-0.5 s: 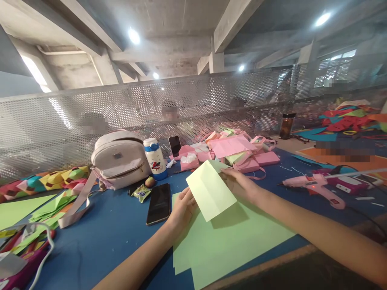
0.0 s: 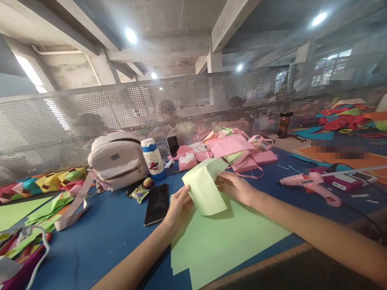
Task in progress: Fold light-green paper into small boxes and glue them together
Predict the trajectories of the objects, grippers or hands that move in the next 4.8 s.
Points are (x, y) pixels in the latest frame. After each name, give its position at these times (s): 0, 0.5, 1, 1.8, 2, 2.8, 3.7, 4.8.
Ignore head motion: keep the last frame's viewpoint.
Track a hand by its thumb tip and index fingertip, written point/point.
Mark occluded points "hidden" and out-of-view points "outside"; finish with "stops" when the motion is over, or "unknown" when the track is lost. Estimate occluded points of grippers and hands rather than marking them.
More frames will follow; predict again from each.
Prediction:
folded light-green paper box: (206, 185) (205, 185) (195, 175) (200, 170) (199, 170) (205, 181) (207, 177) (202, 170)
left hand: (192, 185)/(197, 185) (192, 185)/(195, 185) (188, 181)/(187, 175) (192, 192)/(196, 185) (194, 192)/(198, 184) (203, 201)/(221, 199) (204, 198)/(204, 199) (209, 198)/(185, 170)
right hand: (216, 173)/(219, 176) (216, 176)/(217, 180) (215, 179)/(212, 178) (209, 188)/(206, 188) (206, 196)/(200, 183) (204, 200)/(204, 200) (204, 193)/(209, 196) (213, 186)/(213, 193)

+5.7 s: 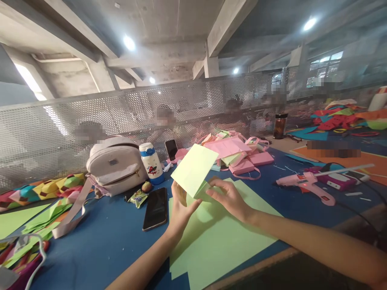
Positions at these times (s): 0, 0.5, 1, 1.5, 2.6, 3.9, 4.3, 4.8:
pink hot glue gun: (306, 182) (306, 182) (306, 182) (297, 178) (223, 190) (220, 189) (222, 188) (224, 186)
left hand: (201, 196)/(182, 174) (190, 191)/(185, 175) (189, 189)/(183, 174) (191, 191)/(180, 174) (195, 195)/(181, 174) stops
right hand: (206, 190)/(205, 193) (234, 206)/(226, 203) (336, 206)/(336, 201) (289, 190)/(287, 190) (221, 200)/(224, 205) (220, 199)/(227, 207) (222, 198)/(230, 205) (224, 196)/(239, 209)

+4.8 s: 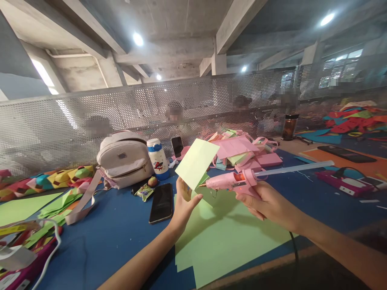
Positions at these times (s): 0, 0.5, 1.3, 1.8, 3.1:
pink hot glue gun: (239, 183) (241, 181) (245, 177) (247, 175) (250, 175)
right hand: (234, 194)/(248, 208) (236, 192)/(247, 208) (240, 189)/(261, 209) (242, 187)/(256, 205) (244, 186)/(261, 204)

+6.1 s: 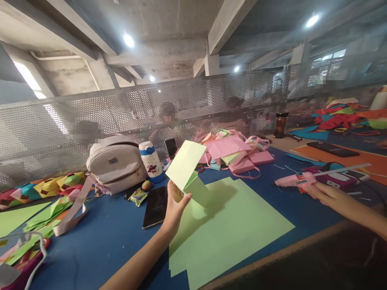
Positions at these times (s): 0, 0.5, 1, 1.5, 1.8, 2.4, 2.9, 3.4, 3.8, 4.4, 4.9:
folded light-green paper box: (188, 171) (188, 171) (187, 170) (186, 171) (191, 172) (190, 172) (187, 177) (188, 179) (189, 180) stops
left hand: (190, 191)/(178, 172) (190, 191)/(178, 172) (190, 192)/(179, 173) (191, 193)/(179, 173) (194, 195)/(183, 175) (173, 185)/(167, 177) (175, 188)/(182, 183) (178, 191)/(186, 186) (181, 193)/(190, 188) (182, 194)/(192, 186) (190, 199)/(193, 188)

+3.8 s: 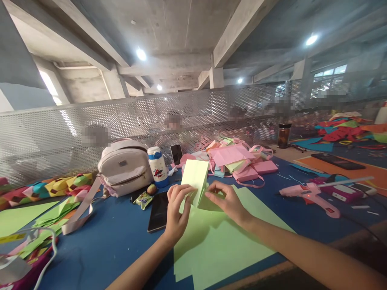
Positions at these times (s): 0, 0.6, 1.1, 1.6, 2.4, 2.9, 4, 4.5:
folded light-green paper box: (197, 184) (197, 183) (199, 183) (201, 183) (207, 181) stops
left hand: (188, 196)/(197, 192) (190, 197)/(199, 190) (196, 203)/(200, 192) (198, 201)/(197, 195) (195, 198)/(195, 197) (195, 198)/(194, 197) (194, 199)/(194, 197) (192, 201)/(193, 200)

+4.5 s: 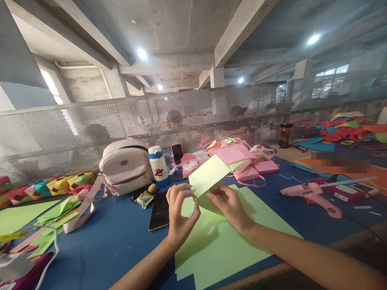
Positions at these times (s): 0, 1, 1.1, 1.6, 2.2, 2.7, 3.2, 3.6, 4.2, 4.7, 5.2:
folded light-green paper box: (209, 181) (208, 181) (209, 181) (206, 181) (207, 182) (208, 182) (206, 182) (207, 182) (224, 175) (252, 184) (225, 193)
left hand: (194, 200)/(195, 199) (193, 200)/(195, 200) (193, 200)/(195, 199) (195, 200)/(196, 195) (196, 201)/(199, 198) (197, 198)/(203, 195) (199, 197)/(205, 194) (199, 198)/(204, 192) (224, 200)/(203, 174) (237, 178)/(237, 170) (216, 174)/(229, 184)
right hand: (207, 193)/(210, 195) (207, 193)/(210, 195) (207, 193)/(209, 195) (207, 194)/(209, 196) (206, 197)/(207, 198) (205, 196)/(206, 197) (204, 195)/(206, 199) (204, 195)/(206, 198) (225, 184)/(224, 188) (263, 169)/(251, 168) (247, 168)/(244, 162)

